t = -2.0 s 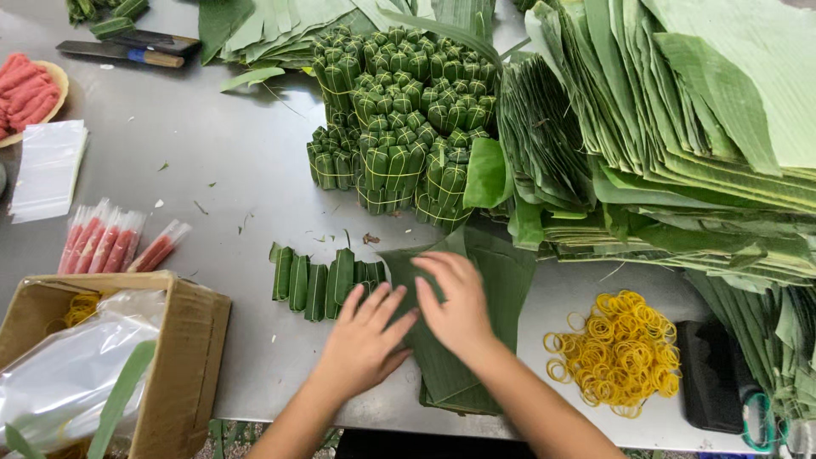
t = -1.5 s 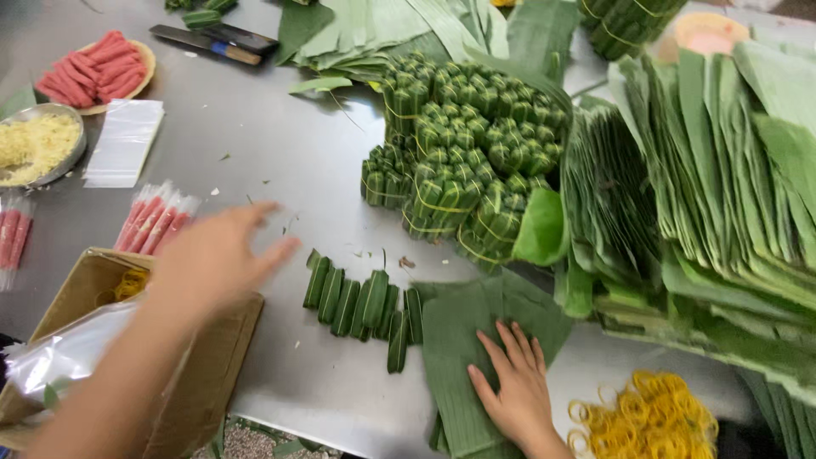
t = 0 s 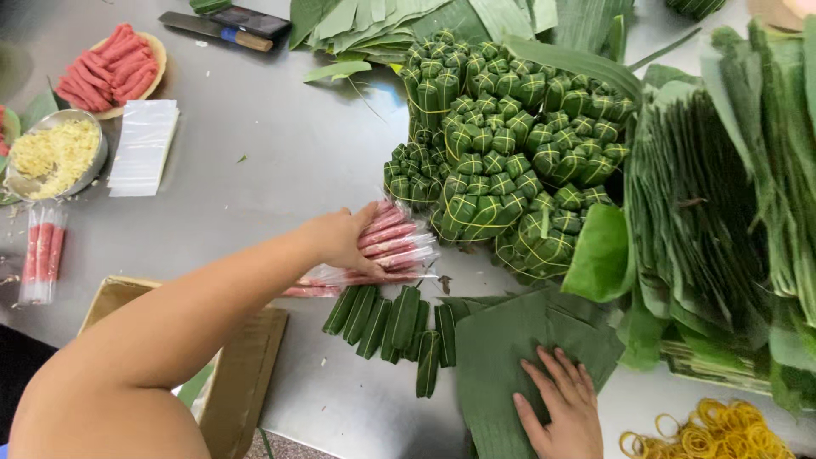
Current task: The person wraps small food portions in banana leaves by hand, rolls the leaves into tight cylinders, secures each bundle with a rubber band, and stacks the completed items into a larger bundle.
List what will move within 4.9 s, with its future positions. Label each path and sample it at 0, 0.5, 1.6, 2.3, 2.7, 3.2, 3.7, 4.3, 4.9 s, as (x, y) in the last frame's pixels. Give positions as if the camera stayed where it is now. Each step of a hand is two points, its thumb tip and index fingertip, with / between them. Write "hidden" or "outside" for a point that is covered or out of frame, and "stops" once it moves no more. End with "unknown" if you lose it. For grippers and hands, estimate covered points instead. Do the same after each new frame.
bunch of plastic-wrapped pink meat sticks: (383, 245) (397, 271) stops
dark banana leaf scrap: outside outside outside outside outside (625, 114) hidden hidden hidden
torn banana leaf strip: hidden hidden hidden hidden hidden hidden outside (541, 289) outside
left hand: (377, 279)/(369, 199) (268, 290)/(280, 275) outside/(552, 402) outside/(721, 438) outside (664, 45)/(699, 31) outside (574, 378)/(600, 320) (537, 417)/(557, 424)
right hand: (520, 397)/(529, 364) (512, 388)/(522, 358) outside outside outside outside outside outside outside/(542, 457)

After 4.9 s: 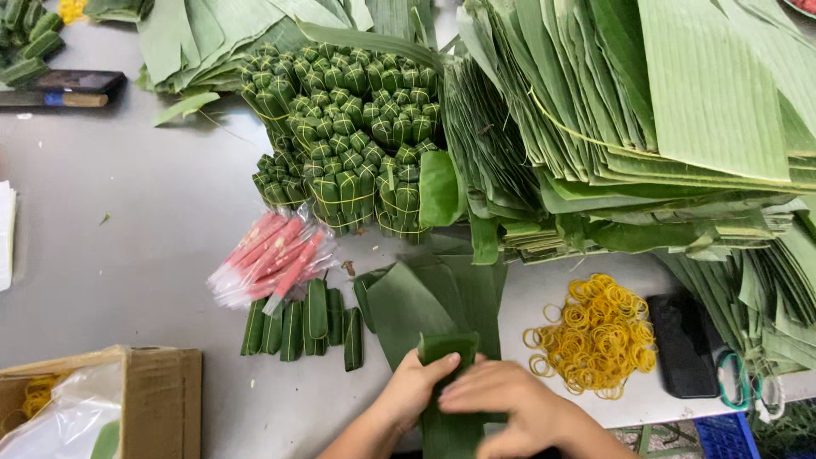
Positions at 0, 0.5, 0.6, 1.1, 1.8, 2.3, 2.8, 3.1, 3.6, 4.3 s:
small stack of cut banana leaves: (465, 306) (465, 306) (455, 324) (433, 331) (425, 348) (462, 388) (447, 322) (451, 340) stops
torn banana leaf strip: (449, 389) (408, 375) (404, 379) (407, 380) (397, 384) (430, 424) (424, 381) (442, 384) (429, 354) (534, 302)
banana leaf wrapper: (414, 312) (414, 312) (427, 316) (437, 335) (423, 353) (458, 385) (446, 342) (450, 351) (379, 338) (415, 344)
left hand: (451, 350)/(472, 350) (407, 366)/(403, 355) (405, 368)/(400, 353) (405, 358)/(395, 336) (383, 363)/(375, 334) (437, 428)/(434, 381) (412, 361)/(416, 344) (430, 379)/(427, 372) (311, 258)/(302, 258) (403, 410)/(421, 386)
right hand: (463, 416)/(452, 376) (485, 322)/(502, 289) (496, 316)/(520, 278) (451, 341)/(474, 300) (445, 363)/(448, 325) (478, 388)/(481, 348) (463, 364)/(478, 321) (479, 368)/(489, 317) (450, 393)/(425, 382) (575, 326)/(574, 319)

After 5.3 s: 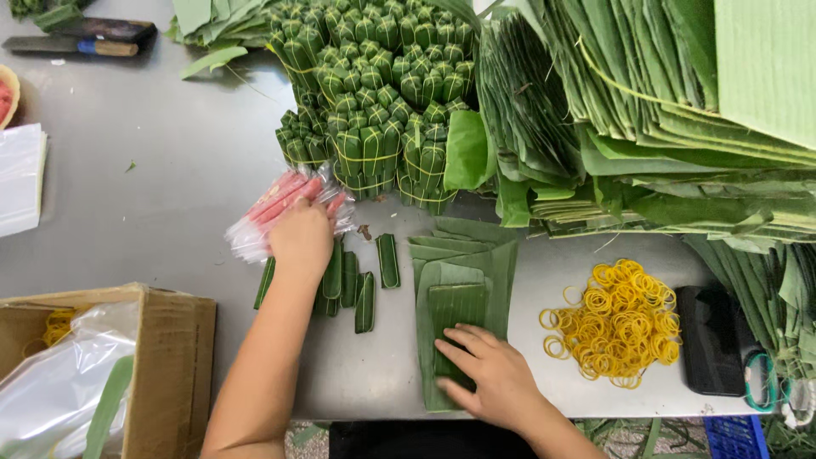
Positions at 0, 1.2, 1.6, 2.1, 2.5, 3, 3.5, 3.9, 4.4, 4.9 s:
torn banana leaf strip: (456, 325) (465, 318) (466, 307) (467, 298) (458, 341) (470, 328) hidden hidden hidden hidden
banana leaf wrapper: (449, 278) (449, 278) (449, 278) (449, 278) (449, 278) (487, 306) (492, 309) (489, 287) (476, 284) (487, 316)
plastic-wrapped pink meat stick: (331, 208) (465, 345) hidden hidden hidden hidden hidden hidden hidden hidden
left hand: (329, 216)/(321, 212) (450, 354)/(444, 343) (460, 334)/(458, 323) (461, 331)/(460, 318) (459, 415)/(458, 396) (463, 331)/(456, 326) (462, 334)/(454, 323) (458, 316)/(456, 299) (463, 307)/(453, 278) (478, 328)/(470, 310)
right hand: (448, 381)/(442, 342) (481, 355)/(487, 346) (476, 346)/(476, 325) (483, 335)/(475, 313) (477, 378)/(474, 350) (475, 364)/(472, 336) (473, 343)/(474, 320) (474, 317)/(474, 293) (483, 312)/(477, 277) (478, 365)/(473, 318)

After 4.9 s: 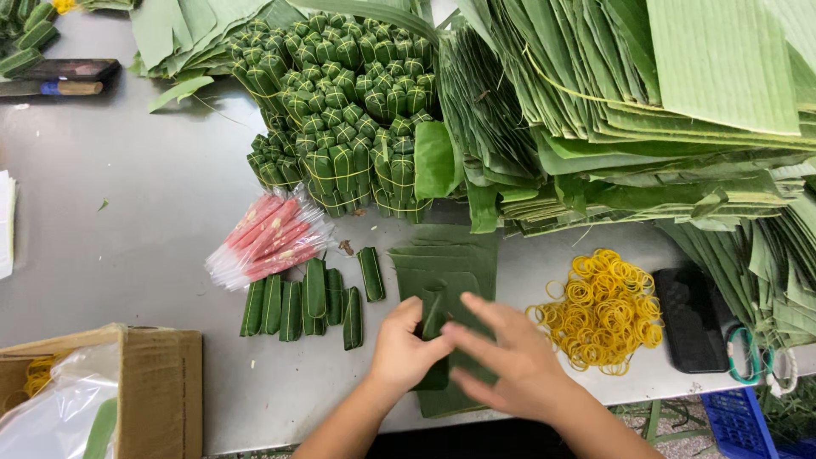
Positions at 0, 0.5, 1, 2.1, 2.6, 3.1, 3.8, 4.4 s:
banana leaf wrapper: (433, 334) (471, 344) (463, 352) (471, 338) (448, 345) (431, 347) (422, 323) (436, 355)
yellow rubber band: hidden hidden hidden hidden hidden (465, 308) (435, 332) (460, 339)
left hand: (458, 334)/(449, 317) (458, 396)/(456, 291) (460, 355)/(473, 319) (462, 379)/(476, 313) (473, 390)/(448, 308) (441, 389)/(448, 297) (443, 367)/(434, 280) (469, 371)/(422, 326)
right hand: (460, 372)/(449, 326) (480, 387)/(462, 320) (467, 369)/(452, 329) (486, 327)/(475, 319) (533, 290)/(535, 280) (470, 328)/(474, 323) (454, 375)/(459, 368) (470, 334)/(451, 296)

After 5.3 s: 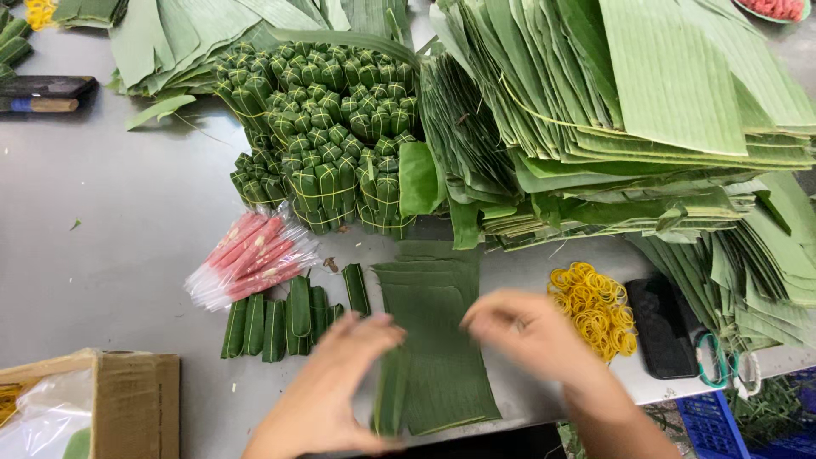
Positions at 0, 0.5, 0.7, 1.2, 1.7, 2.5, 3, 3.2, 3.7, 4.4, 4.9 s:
pale banana leaf sheet: (672, 74) (624, 39) (451, 200) (437, 305) (353, 282) (270, 290) (462, 378) (430, 395) (447, 386) (430, 351) (437, 338)
banana leaf wrapper: (390, 389) (323, 310) stops
plastic-wrapped pink meat stick: hidden hidden hidden hidden hidden hidden hidden hidden hidden (356, 285) (436, 361)
left hand: (390, 434)/(390, 334) (352, 352)/(328, 305) (366, 327)/(384, 286) (435, 330)/(445, 324) (372, 298)/(406, 300) (267, 283)/(278, 257) (444, 347)/(464, 346) (418, 334)/(450, 343) (441, 378)/(433, 370) (352, 294)/(350, 284) (411, 362)/(403, 369)
right hand: (490, 320)/(482, 317) (666, 153)/(663, 136) (506, 337)/(480, 324) (473, 329)/(462, 332) (519, 313)/(524, 302) (624, 310)/(625, 310) (472, 384)/(455, 345) (449, 429)/(422, 379) (464, 362)/(457, 347) (439, 373)/(428, 332) (461, 361)/(474, 372)

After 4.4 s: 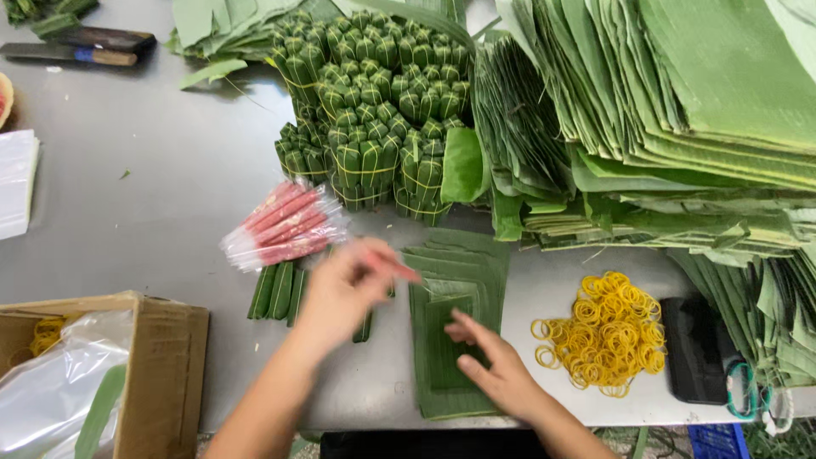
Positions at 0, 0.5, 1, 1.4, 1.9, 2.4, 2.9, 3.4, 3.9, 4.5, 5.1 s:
pale banana leaf sheet: (451, 342) (458, 330) (455, 329) (454, 323) (452, 303) (441, 311) (444, 365) (455, 374) (455, 353) hidden hidden
plastic-wrapped pink meat stick: (389, 265) (455, 353) (461, 357) hidden hidden hidden hidden hidden hidden hidden hidden
left hand: (385, 273)/(384, 264) (430, 349)/(421, 355) (454, 374)/(451, 350) (451, 359)/(453, 342) (447, 329)/(445, 315) (443, 422)/(442, 398) (434, 419)/(440, 404) (439, 412)/(444, 397) (445, 359)/(448, 349) (452, 347)/(449, 335) (442, 321)/(444, 293)
right hand: (459, 364)/(452, 322) (480, 356)/(490, 369) (473, 376)/(465, 351) (469, 359)/(467, 337) (467, 332)/(460, 309) (462, 330)/(456, 305) (485, 419)/(454, 363) (483, 415)/(455, 361) (469, 371)/(464, 351) (466, 358)/(466, 338) (462, 324)/(455, 298)

